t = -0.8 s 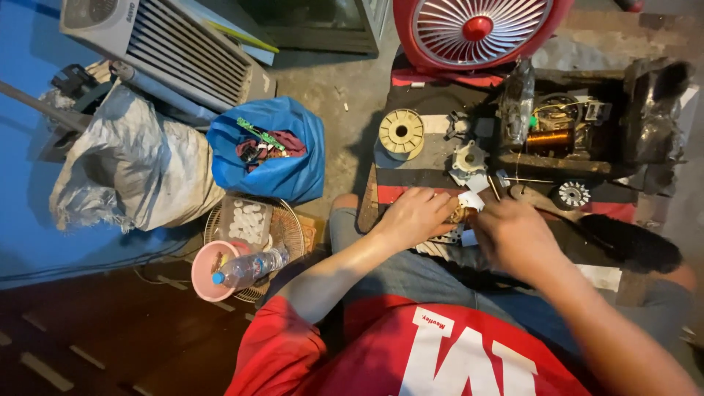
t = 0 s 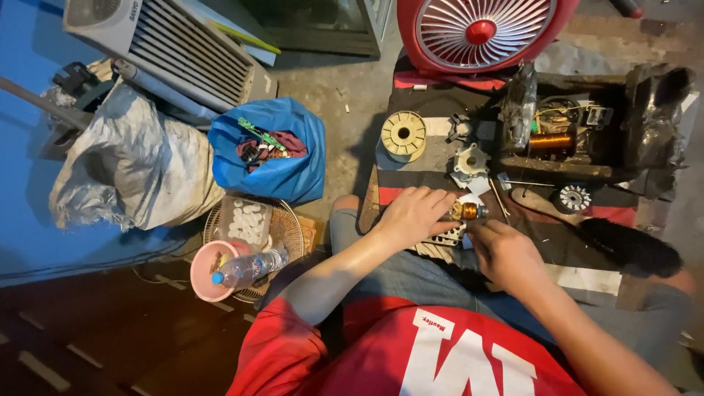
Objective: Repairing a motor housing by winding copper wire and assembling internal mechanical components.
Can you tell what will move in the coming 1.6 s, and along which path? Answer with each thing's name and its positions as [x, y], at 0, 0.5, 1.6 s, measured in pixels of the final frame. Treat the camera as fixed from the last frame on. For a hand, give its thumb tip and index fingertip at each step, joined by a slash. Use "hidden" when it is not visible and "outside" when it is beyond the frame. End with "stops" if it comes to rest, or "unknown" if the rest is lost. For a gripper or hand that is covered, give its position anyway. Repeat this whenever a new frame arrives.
right hand: [474, 245]/[472, 238] [482, 204]/[482, 204] [478, 207]/[476, 205]

